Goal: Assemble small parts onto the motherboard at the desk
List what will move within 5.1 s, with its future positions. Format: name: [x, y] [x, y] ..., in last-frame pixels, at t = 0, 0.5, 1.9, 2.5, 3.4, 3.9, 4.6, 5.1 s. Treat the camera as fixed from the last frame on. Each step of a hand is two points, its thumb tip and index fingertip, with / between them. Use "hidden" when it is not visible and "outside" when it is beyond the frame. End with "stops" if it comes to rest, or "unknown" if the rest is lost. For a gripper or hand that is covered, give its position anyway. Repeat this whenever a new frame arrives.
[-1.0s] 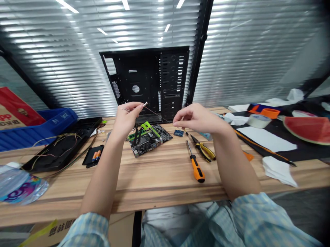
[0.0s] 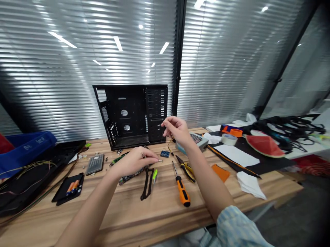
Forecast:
white cotton swab: [157, 161] [156, 159] [136, 135] [154, 155] [137, 135] [148, 149] [134, 140] [125, 132]
black CPU cooler bracket: [147, 184] [146, 178] [134, 158] [158, 172] [138, 156] [141, 165] [137, 163] [125, 153]
green clip with gray square piece: [155, 176] [157, 173] [138, 150] [163, 170] [138, 150] [148, 158] [152, 150] [133, 145]
thin wire: hidden hidden [148, 140] [148, 138] [146, 136] [148, 135] [150, 135] [142, 133]
left hand: [160, 159]/[160, 165] [159, 158]/[160, 159] [137, 135]/[137, 137] [159, 154]/[161, 156] [139, 135]/[140, 133] [147, 147]/[149, 148] [143, 136]/[145, 135] [130, 130]/[131, 127]
right hand: [163, 121]/[163, 125] [153, 136]/[154, 139] [154, 138]/[159, 138] [160, 127]/[163, 129] [154, 132]/[155, 132] [156, 140]/[159, 141] [151, 133]/[156, 136] [153, 141]/[156, 144]

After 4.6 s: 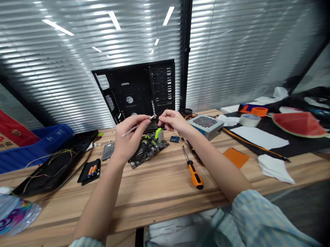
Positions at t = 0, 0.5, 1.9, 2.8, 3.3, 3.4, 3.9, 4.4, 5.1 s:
white cotton swab: [138, 126] [129, 118] [132, 120] [143, 126] [145, 127] [150, 132] [141, 127] [143, 127] [139, 128]
black CPU cooler bracket: [144, 149] [131, 140] hidden [144, 155] [143, 148] [149, 153] [145, 157] [144, 147] [146, 159]
green clip with gray square piece: [159, 135] [138, 131] [136, 131] [160, 141] [152, 139] [160, 140] [162, 149] [154, 141] [155, 151]
thin wire: [156, 119] [146, 118] [147, 119] [156, 118] [152, 125] [153, 124] [159, 117] [152, 124] [157, 117]
left hand: [148, 121]/[150, 119] [133, 115]/[135, 112] [136, 116]/[138, 113] [151, 122]/[153, 120] [148, 122]/[149, 121] [153, 127]/[156, 128] [152, 123]/[154, 121] [147, 120]/[150, 117] [150, 122]/[152, 119]
right hand: [157, 117]/[162, 120] [159, 126]/[162, 129] [157, 126]/[159, 128] [158, 118]/[161, 121] [154, 129]/[156, 131] [155, 128]/[157, 131] [160, 114]/[163, 118] [153, 133]/[154, 135] [159, 120]/[161, 123]

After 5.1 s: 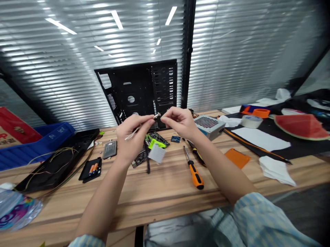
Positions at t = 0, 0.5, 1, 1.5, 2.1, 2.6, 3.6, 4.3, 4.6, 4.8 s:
white cotton swab: [142, 127] [154, 135] [142, 125] [161, 134] [176, 128] [185, 131] [180, 135] [183, 136] stops
black CPU cooler bracket: [147, 158] [155, 148] [144, 150] [167, 158] [182, 148] [184, 148] [177, 155] stops
green clip with gray square piece: [157, 150] [165, 146] [150, 138] [168, 148] [180, 139] [194, 145] [180, 149] [187, 153] stops
thin wire: [159, 117] [158, 119] [156, 121] [170, 127] [181, 126] [192, 131] [183, 134] [186, 136] stops
left hand: [152, 122]/[154, 118] [161, 129]/[165, 128] [152, 121]/[153, 118] [168, 132]/[170, 131] [180, 126]/[181, 126] [193, 131]/[191, 131] [181, 136]/[181, 135] [184, 141]/[185, 139] stops
right hand: [161, 120]/[163, 123] [161, 126]/[161, 129] [159, 124]/[159, 127] [168, 123]/[168, 126] [184, 129]/[181, 130] [192, 125]/[191, 127] [185, 134]/[181, 134] [185, 137]/[186, 137] [185, 138]/[187, 139] [184, 138]/[187, 140]

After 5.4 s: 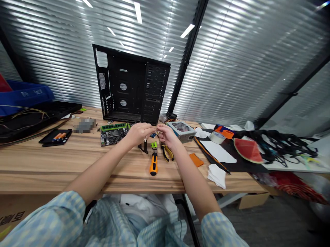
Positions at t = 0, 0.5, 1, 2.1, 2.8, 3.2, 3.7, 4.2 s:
white cotton swab: [154, 129] [151, 129] [149, 127] [148, 125] [147, 124] [146, 122] [144, 118] [146, 120]
black CPU cooler bracket: [143, 146] [145, 144] [141, 144] [139, 142] [141, 143] [141, 141] [139, 138] [138, 141]
left hand: [153, 132]/[155, 131] [152, 130]/[154, 129] [151, 127]/[151, 126] [149, 125]/[150, 124] [148, 124]/[150, 123] [147, 122]/[149, 121] [146, 119]/[147, 118] [150, 120]/[149, 122]
right hand: [157, 128]/[159, 127] [158, 126]/[158, 126] [153, 130]/[152, 130] [150, 134]/[150, 134] [150, 139]/[150, 139] [151, 143]/[151, 143] [156, 145]/[157, 145] [151, 134]/[151, 135]

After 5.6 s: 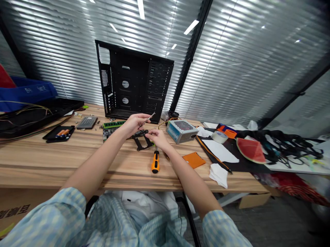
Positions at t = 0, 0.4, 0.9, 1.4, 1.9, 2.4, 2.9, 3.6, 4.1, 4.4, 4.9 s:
white cotton swab: [148, 119] [148, 119] [149, 120] [149, 119] [145, 128] [142, 133] [143, 137] [142, 137] [142, 137] stops
black CPU cooler bracket: [142, 141] [142, 141] [141, 141] [141, 143] [137, 153] [132, 157] stops
thin wire: [155, 108] [155, 108] hidden hidden hidden hidden [149, 132] [147, 137] stops
left hand: [149, 121]/[152, 118] [149, 121]/[152, 118] [151, 122]/[152, 119] [151, 121]/[152, 118] [149, 130]/[150, 127] [145, 135]/[146, 132] [145, 139]/[147, 137] [144, 139]/[146, 138] [145, 140]/[146, 138] [146, 137]/[145, 139] [143, 136]/[144, 138]
right hand: [145, 135]/[147, 138] [145, 135]/[148, 138] [145, 136]/[147, 138] [144, 137]/[146, 138] [139, 144]/[143, 146] [140, 147]/[144, 143] [148, 134]/[149, 136] [147, 135]/[149, 138] [148, 136]/[149, 139] [148, 136]/[148, 139] [144, 138]/[147, 136]

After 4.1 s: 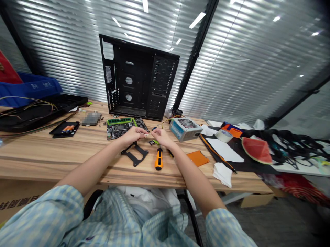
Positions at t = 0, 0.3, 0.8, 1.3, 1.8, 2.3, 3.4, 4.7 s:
thin wire: [150, 134] [150, 132] [148, 133] [150, 130] [152, 126] [150, 131] [151, 129] hidden
left hand: [148, 137]/[149, 135] [150, 134]/[148, 136] [146, 133]/[147, 135] [143, 133]/[145, 134] [145, 132]/[148, 132] [147, 134]/[149, 132] [148, 136]/[148, 133] [152, 138]/[146, 127]
right hand: [151, 133]/[152, 136] [151, 133]/[152, 136] [148, 135]/[150, 133] [158, 132]/[158, 127] [152, 132]/[152, 130] [152, 131]/[155, 129] [151, 130]/[155, 130] [147, 133]/[151, 130]

